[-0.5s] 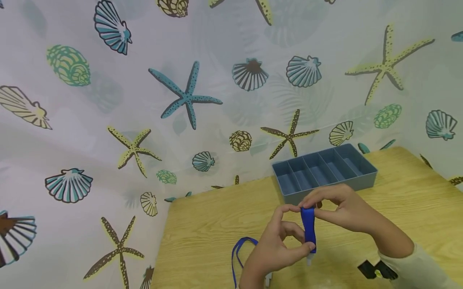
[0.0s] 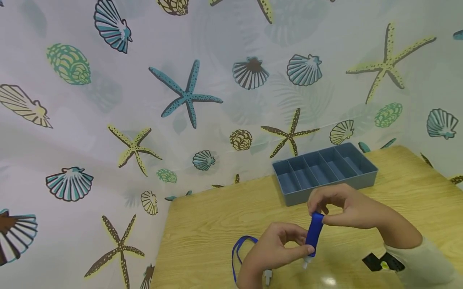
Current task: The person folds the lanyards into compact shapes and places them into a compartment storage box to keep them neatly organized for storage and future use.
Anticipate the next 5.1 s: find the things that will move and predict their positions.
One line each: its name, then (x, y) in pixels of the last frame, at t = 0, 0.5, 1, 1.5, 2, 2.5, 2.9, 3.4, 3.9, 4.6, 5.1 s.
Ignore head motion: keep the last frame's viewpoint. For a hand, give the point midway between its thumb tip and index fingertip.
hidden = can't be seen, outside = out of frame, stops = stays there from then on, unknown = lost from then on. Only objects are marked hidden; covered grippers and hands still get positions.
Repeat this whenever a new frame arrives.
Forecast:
blue lanyard with white clip: (313, 234) (311, 229) (310, 224) (309, 212) (310, 215) (308, 213) (305, 214) (308, 214) (309, 211) (309, 215) (308, 217)
left hand: (310, 238) (303, 234) (301, 229) (300, 216) (302, 220) (302, 218) (303, 214) stops
right hand: (313, 212) (317, 212) (320, 210) (318, 199) (318, 198) (317, 199) (315, 199) (316, 200) (315, 196) (314, 194) (309, 199)

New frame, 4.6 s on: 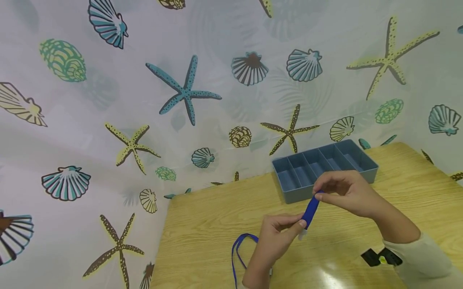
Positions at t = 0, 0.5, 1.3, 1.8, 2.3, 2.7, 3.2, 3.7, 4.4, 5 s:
blue lanyard with white clip: (310, 213) (308, 215) (312, 217) (310, 214) (307, 213) (302, 211) (297, 207) (297, 206) (299, 207) (294, 207)
left hand: (304, 215) (304, 213) (312, 220) (310, 214) (307, 211) (301, 207) (298, 203) (297, 202) (300, 205) (295, 205)
right hand: (314, 192) (309, 197) (310, 193) (308, 192) (302, 193) (299, 199) (297, 205) (300, 206) (302, 209) (299, 213)

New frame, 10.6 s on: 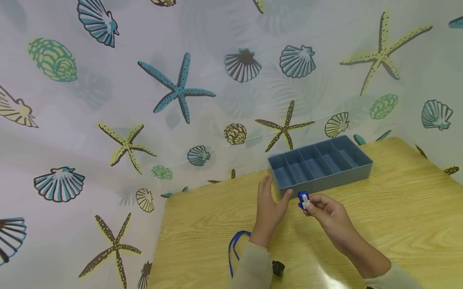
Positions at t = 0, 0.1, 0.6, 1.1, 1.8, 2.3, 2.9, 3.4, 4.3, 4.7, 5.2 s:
blue lanyard with white clip: (304, 201) (304, 201) (306, 196) (304, 185) (290, 172) (285, 173) stops
blue lanyard with white clip: (234, 246) (234, 246) (234, 246) (234, 246) (234, 246) (234, 246) (234, 246) (234, 246) (234, 246) (234, 246) (263, 236)
left hand: (280, 180) (281, 178) (282, 175) (283, 178) (282, 178) (281, 178) (281, 178) (280, 177) (264, 175) (269, 185) (273, 195)
right hand: (303, 202) (303, 202) (304, 198) (303, 186) (289, 174) (286, 175) (285, 172) (286, 180) (272, 229) (269, 243) (273, 249)

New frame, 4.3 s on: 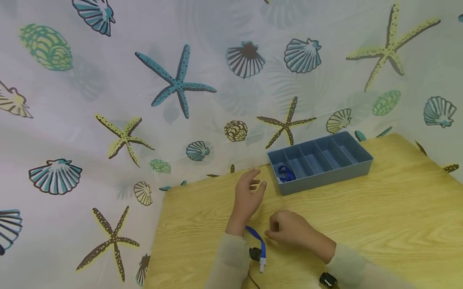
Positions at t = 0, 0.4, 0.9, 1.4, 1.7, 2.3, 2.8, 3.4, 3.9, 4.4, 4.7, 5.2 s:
blue lanyard with white clip: (256, 236) (256, 236) (260, 237) (272, 236) (271, 233) (274, 230) (275, 222) (280, 207) (282, 201) (277, 197) (273, 199) (274, 193)
left hand: (263, 174) (268, 184) (271, 195) (268, 218) (274, 227) (280, 227) (283, 219) (280, 205) (278, 202) (273, 198) (276, 200) (269, 196)
right hand: (269, 230) (266, 243) (269, 249) (280, 241) (285, 236) (282, 229) (281, 218) (282, 195) (293, 187) (307, 179) (310, 177) (321, 173)

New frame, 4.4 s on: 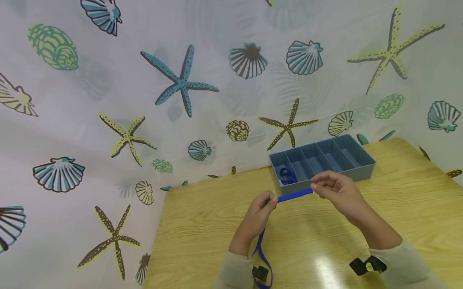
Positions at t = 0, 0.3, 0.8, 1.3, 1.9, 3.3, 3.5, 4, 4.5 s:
blue lanyard with white clip: (279, 200) (275, 201) (276, 196) (279, 194) (291, 196) (314, 190) (316, 190) (320, 190) (325, 189)
left hand: (275, 200) (278, 203) (270, 199) (265, 197) (275, 202) (269, 208) (265, 209) (261, 212) (256, 212)
right hand: (309, 182) (312, 180) (323, 177) (335, 173) (344, 171) (363, 163) (367, 162) (374, 160) (388, 158)

